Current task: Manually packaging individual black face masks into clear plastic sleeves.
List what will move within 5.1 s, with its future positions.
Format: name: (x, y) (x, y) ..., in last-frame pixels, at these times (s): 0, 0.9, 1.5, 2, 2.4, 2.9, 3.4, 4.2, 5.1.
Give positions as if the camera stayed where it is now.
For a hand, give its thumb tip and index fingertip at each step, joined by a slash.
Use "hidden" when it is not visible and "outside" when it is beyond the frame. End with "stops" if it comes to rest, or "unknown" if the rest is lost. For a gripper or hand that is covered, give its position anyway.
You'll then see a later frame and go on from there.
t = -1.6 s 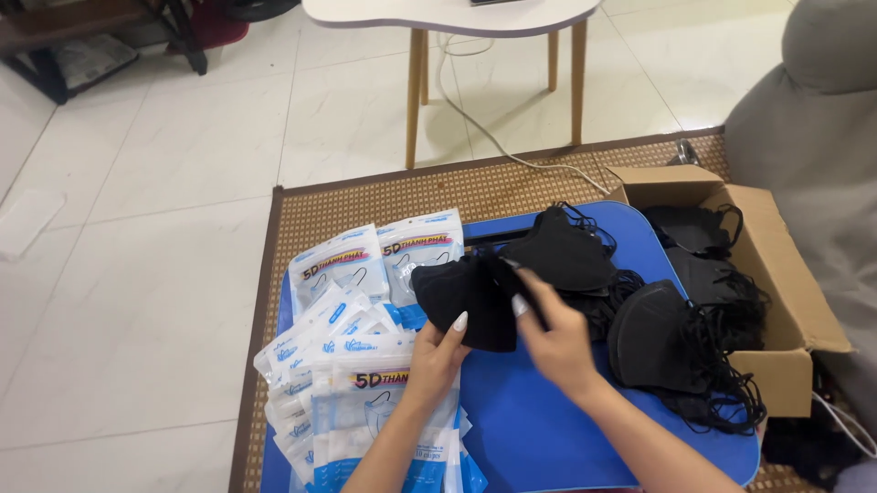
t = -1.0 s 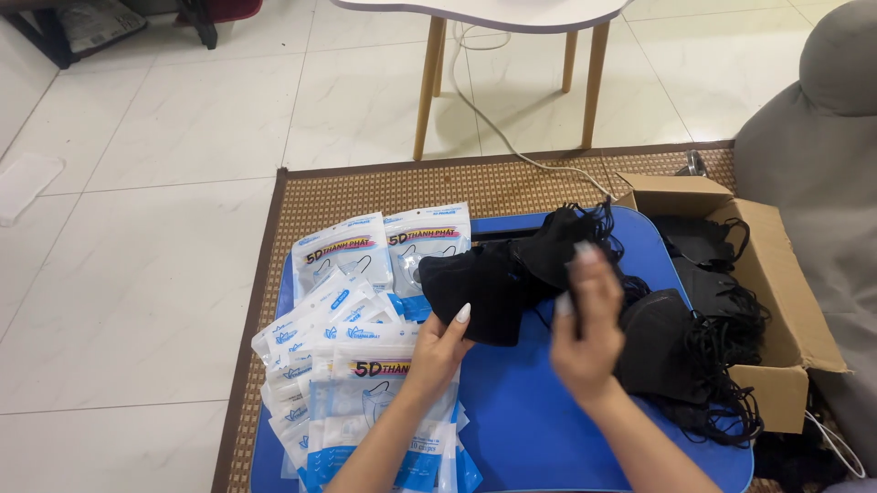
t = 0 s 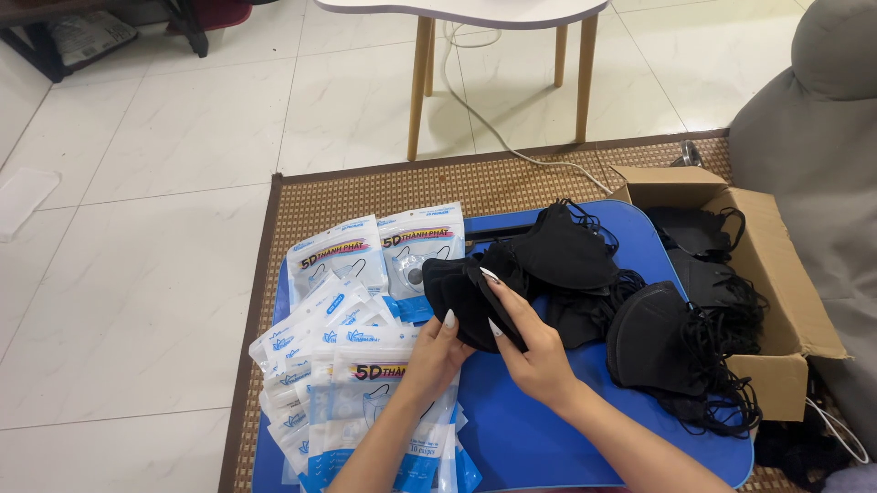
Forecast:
stack of black face masks: (469, 301) (468, 299) (474, 299) (468, 298) (472, 299) (476, 295) (474, 291) (474, 296) (585, 263)
left hand: (452, 316)/(476, 304) (452, 308)/(479, 302) (445, 311)/(480, 298) (433, 311)/(474, 292) (442, 316)/(476, 308) (443, 306)/(470, 291) (449, 308)/(476, 293) (471, 323)/(480, 301) (480, 324)/(475, 289)
right hand: (496, 332)/(492, 282) (502, 329)/(491, 280) (491, 329)/(475, 288) (488, 331)/(480, 284) (470, 344)/(478, 285) (519, 317)/(515, 267) (480, 332)/(483, 284) (492, 333)/(488, 280) (586, 287)/(604, 251)

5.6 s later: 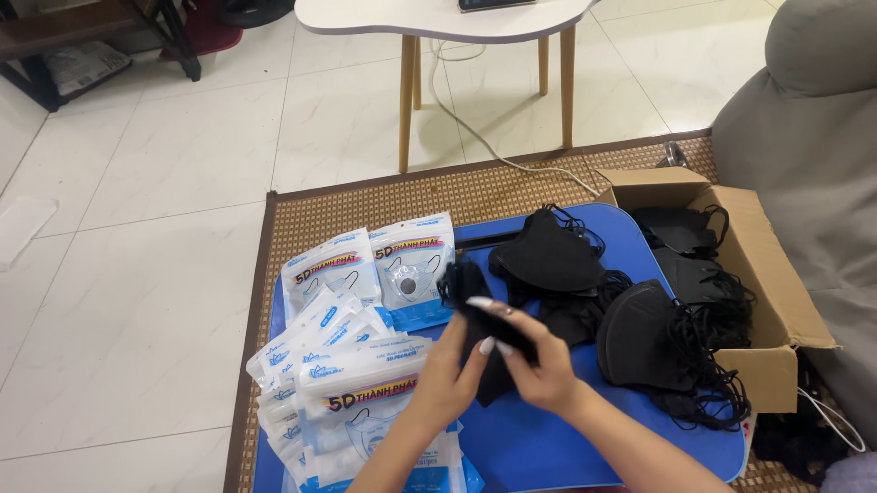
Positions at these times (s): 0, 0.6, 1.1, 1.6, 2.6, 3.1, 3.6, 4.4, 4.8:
stack of black face masks: (482, 312) (491, 330) (438, 385) (435, 382) (438, 375) (441, 373) (472, 393) (496, 306) (520, 287)
blue and white plastic mask sleeve: (373, 435) (373, 435) (373, 435) (373, 435) (393, 409) (396, 405) (392, 324) (427, 300) (430, 292)
left hand: (486, 344)/(487, 309) (481, 343)/(491, 324) (363, 283)/(392, 265) (362, 396)/(338, 360) (339, 377)/(294, 352) (335, 394)/(306, 377) (374, 421)/(376, 402) (460, 350)/(444, 331) (452, 334)/(447, 321)
right hand: (503, 348)/(506, 314) (495, 352)/(484, 334) (448, 395)/(441, 391) (440, 391)/(436, 390) (444, 382)/(437, 382) (445, 380)/(437, 379) (458, 371)/(445, 366) (507, 308)/(496, 299) (528, 290)/(514, 282)

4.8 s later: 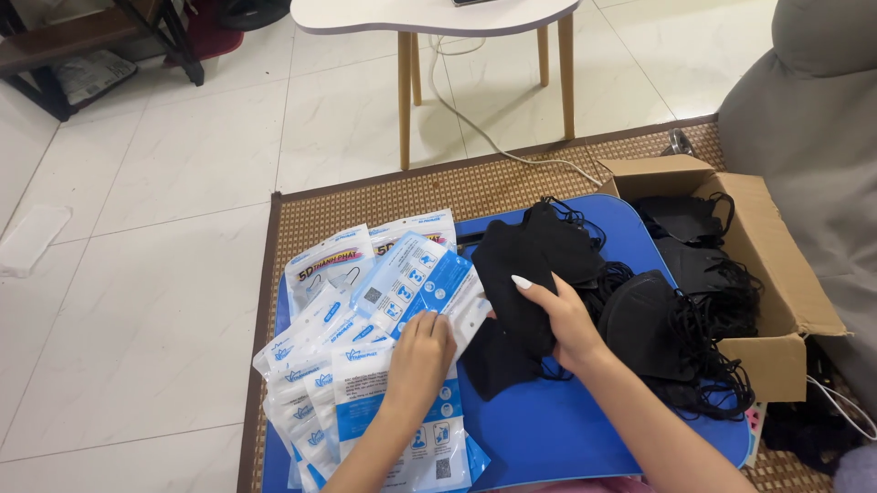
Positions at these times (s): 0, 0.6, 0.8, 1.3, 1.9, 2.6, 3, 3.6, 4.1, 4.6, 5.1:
stack of black face masks: (515, 285) (492, 337) (493, 333) (492, 340) (488, 329) (496, 343) (495, 335) (496, 328) (498, 327) (483, 329) (480, 324)
blue and white plastic mask sleeve: (418, 294) (424, 282) (421, 272) (428, 273) (426, 271) (434, 276) (434, 273) (433, 271) (440, 260) (435, 274) (438, 274)
left hand: (450, 333)/(444, 321) (435, 316)/(433, 304) (440, 319)/(436, 307) (433, 320)/(433, 314) (435, 320)/(434, 309) (441, 321)/(442, 308) (438, 321)/(438, 307) (442, 329)/(445, 311) (441, 326)/(442, 305) (439, 330)/(435, 308) (443, 330)/(438, 312)
right hand: (523, 288)/(509, 280) (494, 340)/(482, 320) (495, 337)/(484, 316) (503, 339)/(481, 317) (495, 335)/(480, 288) (499, 345)/(475, 309) (504, 334)/(482, 295) (506, 333)/(484, 282) (503, 326)/(490, 290) (494, 331)/(478, 298) (490, 327)/(480, 304)

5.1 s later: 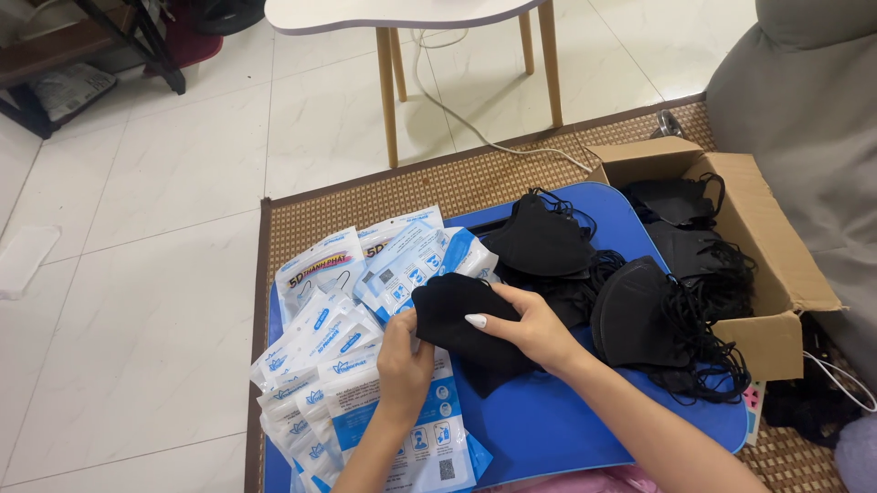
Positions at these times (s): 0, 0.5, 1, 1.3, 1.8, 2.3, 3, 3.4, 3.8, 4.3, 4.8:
blue and white plastic mask sleeve: (422, 274) (425, 262) (405, 261) (403, 269) (409, 268) (422, 267) (446, 291) (443, 273) (434, 295) (398, 289) (494, 196)
left hand: (433, 329)/(426, 312) (416, 319)/(410, 314) (430, 325)/(429, 321) (425, 322)/(420, 316) (441, 328)/(441, 322) (453, 341)/(461, 332) (476, 352)/(483, 346) (505, 391)/(485, 334) (457, 331)/(467, 316) (373, 313)/(370, 283) (404, 332)/(425, 302)
right hand: (479, 324)/(469, 302) (481, 328)/(470, 310) (486, 320)/(477, 301) (487, 326)/(471, 286) (496, 320)/(478, 280) (492, 319)/(477, 286) (498, 316)/(484, 293) (505, 300)/(492, 282) (478, 329)/(471, 315) (468, 309)/(464, 264) (544, 224)/(539, 212)

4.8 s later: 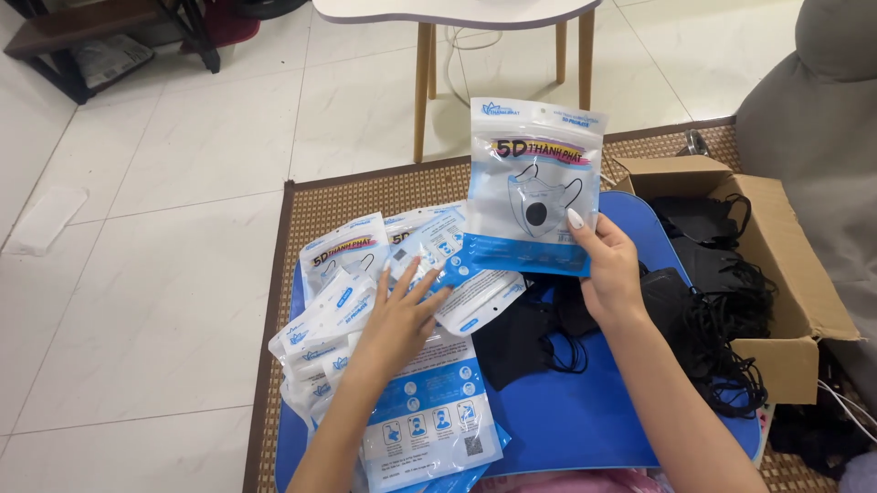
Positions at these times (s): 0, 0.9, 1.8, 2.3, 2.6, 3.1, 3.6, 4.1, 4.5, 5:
small bunch of black face masks: (514, 345) (514, 345) (511, 341) (540, 282) (522, 303) (482, 271) (478, 269) (491, 271) (476, 277) (479, 282)
blue and white plastic mask sleeve: (534, 188) (444, 230) (406, 241) stops
blue and white plastic mask sleeve: (459, 278) (292, 194) (432, 364) (423, 365) stops
left hand: (426, 317)/(449, 289) (248, 238)/(243, 223) (396, 314)/(379, 282) (427, 270)/(435, 248) (483, 297)/(498, 300) (462, 293)/(490, 285) (475, 294)/(491, 281) (477, 296)/(489, 282) (456, 297)/(477, 287) (448, 283)/(469, 274)
right hand: (576, 222)/(570, 211) (478, 237)/(486, 217) (511, 340)/(505, 290) (546, 258)/(546, 255) (529, 279)/(529, 266) (481, 335)/(490, 272) (509, 299)/(492, 272) (567, 284)/(566, 247) (491, 337)/(479, 289) (559, 278)/(552, 245)

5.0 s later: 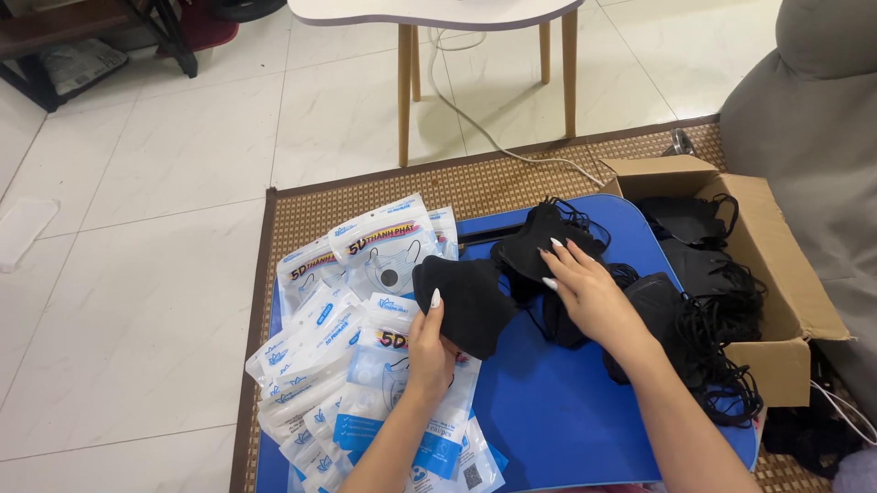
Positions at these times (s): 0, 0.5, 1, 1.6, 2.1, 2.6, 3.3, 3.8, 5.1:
black face mask: (548, 244) (550, 243) (492, 286) (479, 283) hidden hidden hidden hidden hidden
black face mask: hidden hidden (551, 243) (551, 243) (551, 243) (551, 257) (480, 287) (467, 290) hidden
left hand: (435, 297)/(457, 286) (439, 299)/(459, 291) (445, 309)/(466, 299) (449, 312)/(473, 317) (446, 307)/(469, 300) (449, 307)/(471, 300) (450, 310)/(473, 314) (447, 312)/(471, 298) (444, 305)/(461, 294)
right hand: (550, 287)/(542, 253) (565, 266)/(557, 250) (523, 290)/(522, 276) (478, 335)/(465, 313) (541, 278)/(544, 245) (573, 252)/(568, 254) (483, 329)/(482, 306) (488, 328)/(472, 286) (529, 277)/(534, 243)

